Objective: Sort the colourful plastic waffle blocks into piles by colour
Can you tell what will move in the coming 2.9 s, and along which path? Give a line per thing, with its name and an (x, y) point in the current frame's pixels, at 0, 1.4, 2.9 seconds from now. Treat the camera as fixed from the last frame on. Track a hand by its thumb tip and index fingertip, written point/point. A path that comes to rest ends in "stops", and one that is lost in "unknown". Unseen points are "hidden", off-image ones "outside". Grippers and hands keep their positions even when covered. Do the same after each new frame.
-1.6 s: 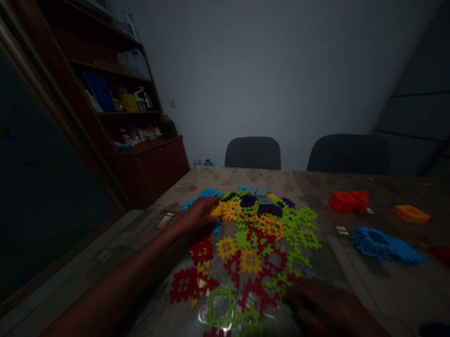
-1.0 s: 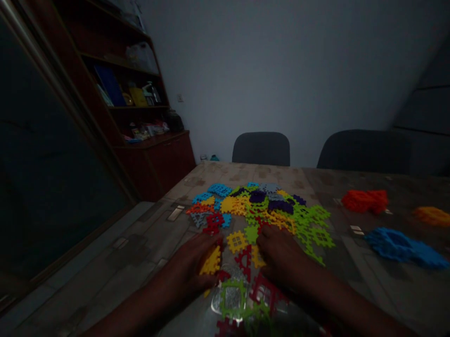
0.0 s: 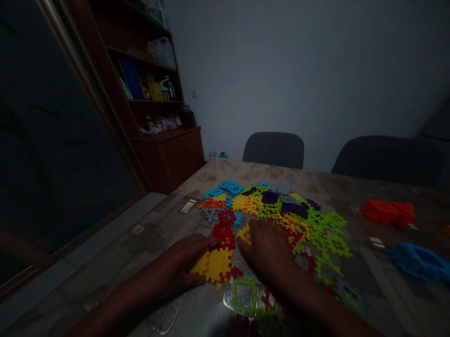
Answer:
yellow square waffle block: (245, 235) (244, 241) (249, 246)
yellow square waffle block: (245, 234) (244, 241) (248, 245)
left hand: (202, 277)/(219, 242) (209, 286)/(225, 247) (224, 288)/(231, 246)
right hand: (242, 239)/(250, 232) (244, 247)/(250, 235) (259, 255)/(248, 235)

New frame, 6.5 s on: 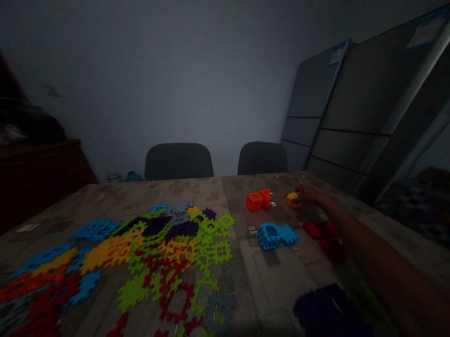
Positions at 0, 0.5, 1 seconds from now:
bunch of yellow waffle blocks: hidden outside (203, 265)
right hand: (290, 195)/(293, 193) (253, 204)/(251, 206) (197, 271)/(208, 273)

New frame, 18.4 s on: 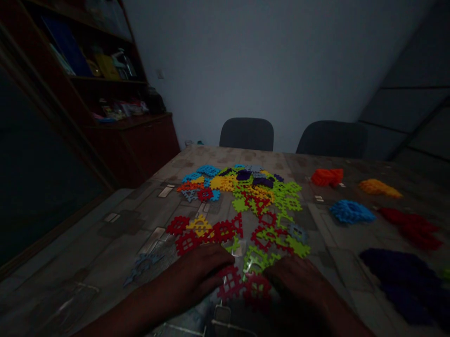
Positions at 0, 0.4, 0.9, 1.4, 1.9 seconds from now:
red square waffle block: (257, 289) (256, 286) (254, 284) (241, 290) (232, 281)
left hand: (224, 280)/(238, 267) (226, 274)/(239, 270) (225, 286)/(240, 269) (218, 267)/(232, 261) (207, 241)/(219, 240)
right hand: (272, 296)/(261, 278) (267, 298)/(257, 276) (251, 286)/(258, 274) (236, 292)/(245, 285) (223, 292)/(233, 284)

